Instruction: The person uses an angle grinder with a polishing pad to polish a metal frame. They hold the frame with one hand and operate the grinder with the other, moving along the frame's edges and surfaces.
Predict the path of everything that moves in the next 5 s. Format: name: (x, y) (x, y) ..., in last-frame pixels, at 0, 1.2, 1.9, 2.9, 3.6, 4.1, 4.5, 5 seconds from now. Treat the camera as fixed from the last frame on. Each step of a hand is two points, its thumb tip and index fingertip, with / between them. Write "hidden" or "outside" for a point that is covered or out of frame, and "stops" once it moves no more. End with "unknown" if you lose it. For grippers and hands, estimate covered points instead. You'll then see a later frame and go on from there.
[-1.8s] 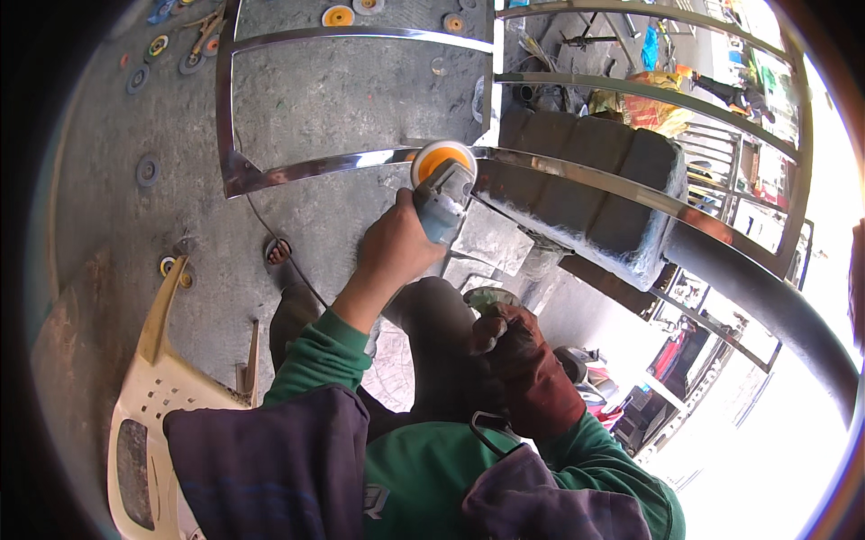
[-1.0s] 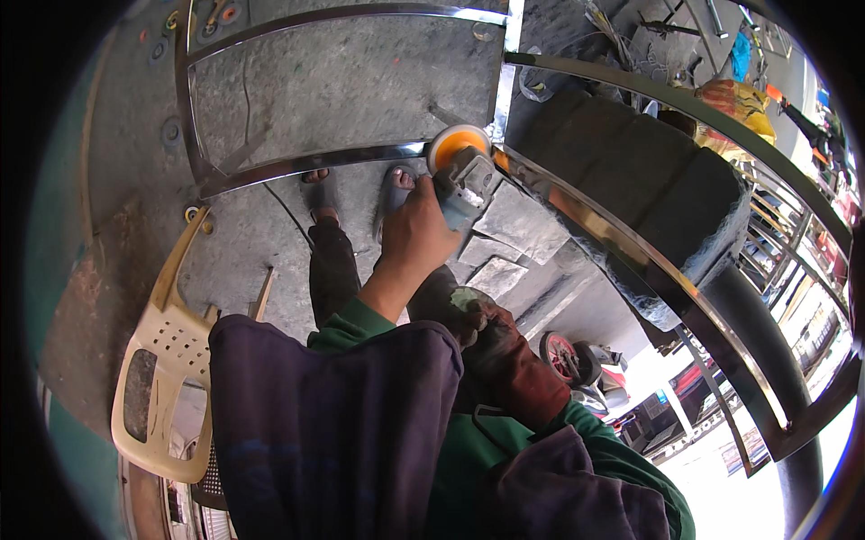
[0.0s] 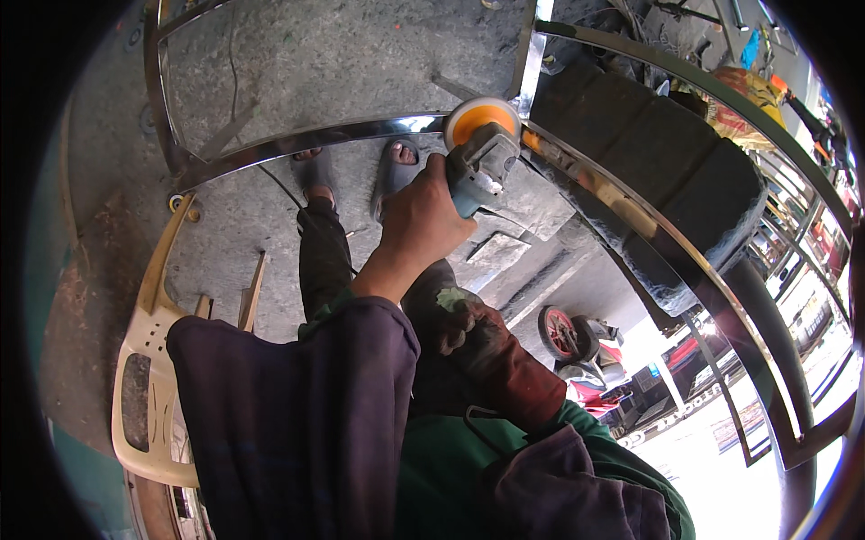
angle grinder with orange polishing pad: (474, 181) (474, 181) (481, 168) (535, 213) (519, 196) (503, 187) (516, 192) (499, 187)
left hand: (462, 212)/(442, 167) (465, 211)/(445, 167) (476, 203)/(458, 153) (518, 263)/(555, 207) (508, 248)/(537, 199) (502, 225)/(525, 187) (502, 243)/(537, 209) (500, 222)/(523, 194)
right hand: (464, 311)/(462, 318) (472, 304)/(473, 315) (463, 310)/(459, 314) (472, 333)/(481, 338) (476, 332)/(473, 331) (474, 333)/(470, 330) (476, 330)/(475, 327) (475, 326)/(477, 323)

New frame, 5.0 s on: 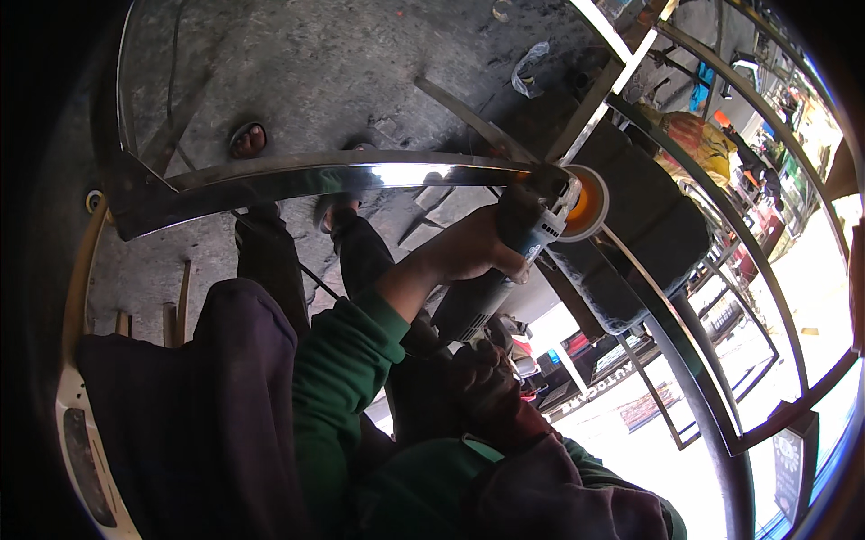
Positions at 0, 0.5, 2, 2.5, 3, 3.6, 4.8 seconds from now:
angle grinder with orange polishing pad: (516, 239) (517, 258) (303, 255) (300, 248) (303, 258) (375, 220) (359, 220)
green polishing compound block: hidden hidden (557, 181) (540, 179) (543, 175) (495, 160) (466, 172)
left hand: (522, 281)/(534, 246) (518, 318)/(531, 241) (349, 324)/(315, 229) (344, 315)/(311, 221) (344, 321)/(317, 234) (393, 261)/(358, 180) (364, 243)/(338, 165)
right hand: (464, 364)/(466, 361) (489, 331)/(484, 329) (520, 188)/(522, 170) (541, 209)/(542, 188) (519, 180)/(513, 174) (512, 179)/(486, 158) (484, 186)/(464, 181)

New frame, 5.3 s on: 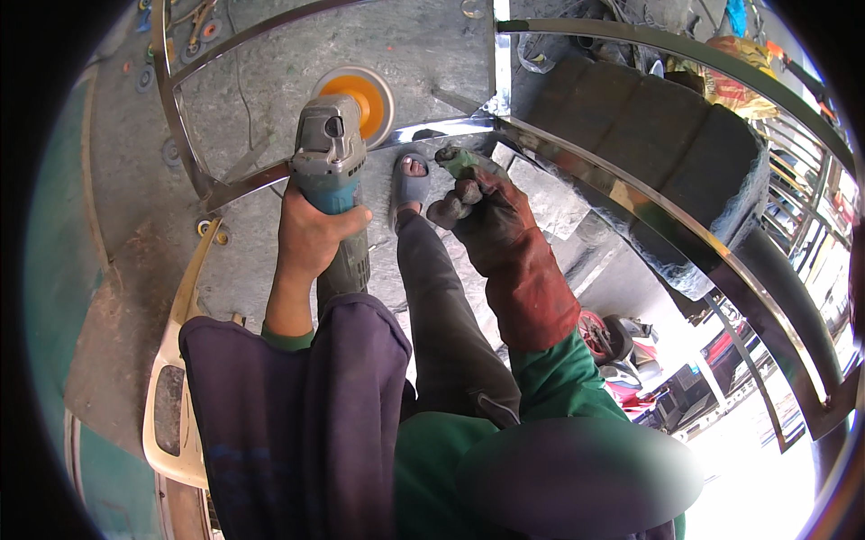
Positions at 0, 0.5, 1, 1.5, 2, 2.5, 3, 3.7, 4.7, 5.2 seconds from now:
angle grinder with orange polishing pad: (331, 182) (479, 205) (512, 199) (489, 192) (512, 196) (500, 186) (508, 186) (529, 207) (488, 182) (499, 193)
green polishing compound block: (462, 162) hidden hidden hidden hidden hidden hidden hidden (476, 266) (477, 266)
left hand: (364, 211)/(348, 173) (483, 252)/(500, 199) (516, 245)/(536, 211) (500, 215)/(513, 195) (517, 251)/(540, 202) (510, 219)/(525, 189) (520, 219)/(534, 194) (527, 247)/(536, 197) (487, 214)/(459, 170) (502, 223)/(482, 179)
right hand: (479, 167)/(452, 162) (469, 268)/(453, 268) (480, 283)/(466, 283) (479, 281)/(466, 282) (481, 281)/(469, 283) (483, 278)/(472, 280) (484, 276)/(473, 279) (486, 269)/(478, 272) (493, 269)/(486, 272) (496, 269)/(497, 279)

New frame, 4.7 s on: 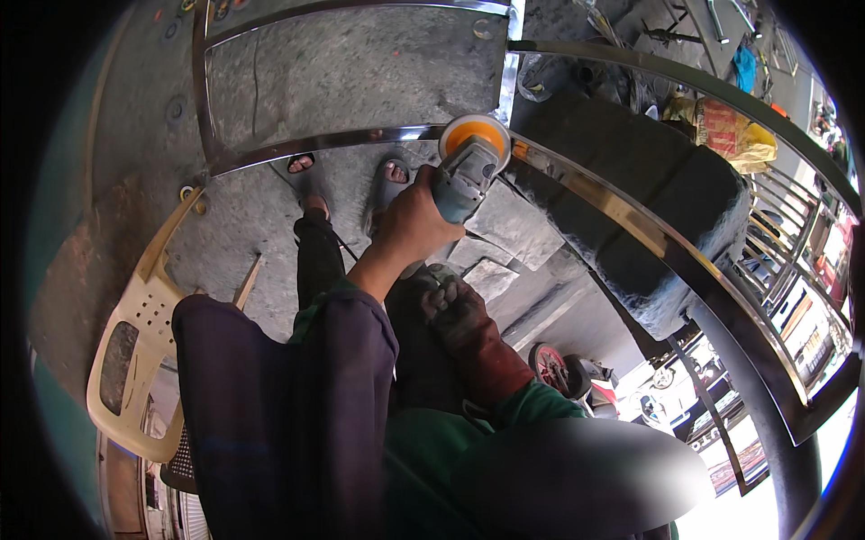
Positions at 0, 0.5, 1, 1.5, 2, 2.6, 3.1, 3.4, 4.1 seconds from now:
angle grinder with orange polishing pad: (459, 189) (469, 202) (468, 193) (481, 198) (475, 184) (493, 196) (523, 232) (469, 195) (468, 160)
left hand: (454, 220)/(434, 173) (468, 231)/(454, 186) (473, 225)/(460, 175) (482, 228)/(477, 176) (474, 216)/(466, 162) (485, 233)/(494, 168) (501, 266)/(518, 207) (465, 228)/(456, 175) (450, 195)/(435, 149)
right hand: (453, 281)/(446, 281) (457, 281)/(456, 291) (451, 282)/(452, 291) (446, 279)/(447, 290) (449, 278)/(448, 290) (449, 278)/(449, 288) (443, 282)/(445, 292) (440, 287)/(443, 293) (437, 288)/(440, 294)

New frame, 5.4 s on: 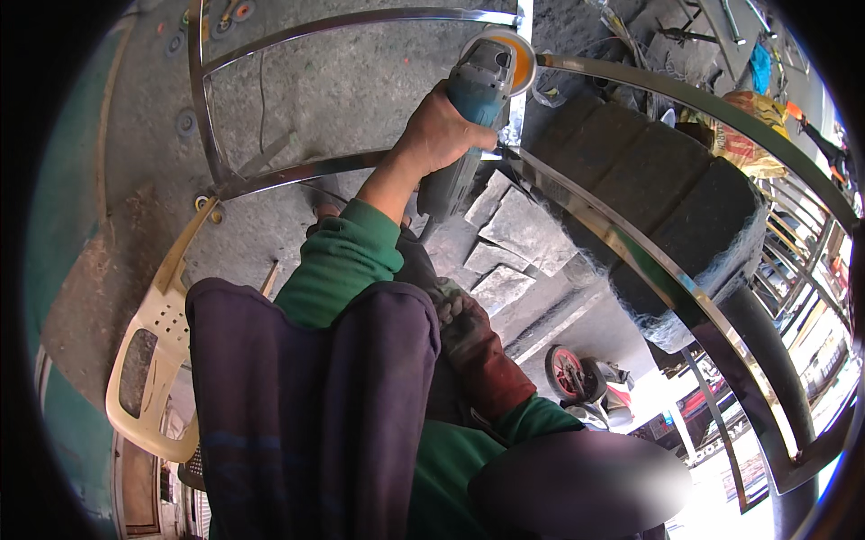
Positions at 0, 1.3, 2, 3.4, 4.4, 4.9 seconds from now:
angle grinder with orange polishing pad: (472, 111) (482, 193) (475, 216) (476, 196) stops
left hand: (493, 143)/(486, 114) (458, 219)/(448, 184) (445, 235)/(444, 204) (464, 232)/(451, 189) (468, 226)/(454, 182) (470, 233)/(457, 181)
right hand: (456, 295)/(448, 293) (457, 297)/(451, 302) (463, 294)/(462, 306) (453, 301)/(452, 309) stops

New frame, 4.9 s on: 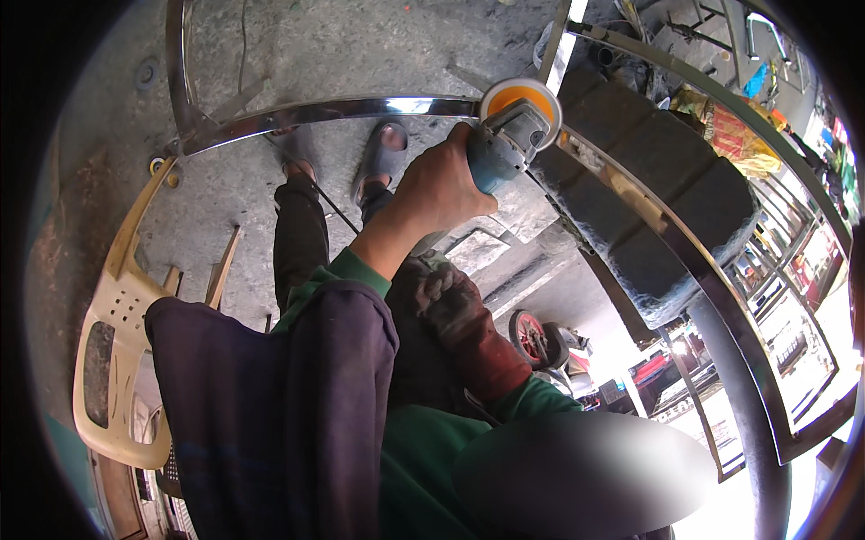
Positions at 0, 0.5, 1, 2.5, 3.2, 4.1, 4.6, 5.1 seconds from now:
angle grinder with orange polishing pad: (496, 157) (500, 167) (502, 170) (531, 224) (524, 201) (540, 209) (520, 190) (514, 142)
left hand: (486, 200)/(473, 142) (491, 206)/(479, 146) (493, 206)/(485, 148) (527, 277)/(552, 230) (526, 244)/(551, 207) (528, 262)/(554, 223) (520, 235)/(544, 196) (522, 194)/(531, 140)
right hand: (448, 271)/(447, 285) (445, 272)/(445, 285) (448, 268)/(448, 280) (445, 272)/(432, 264) (444, 278)/(431, 271) (439, 277)/(429, 272) (441, 277)/(431, 274) (446, 262)/(437, 258)

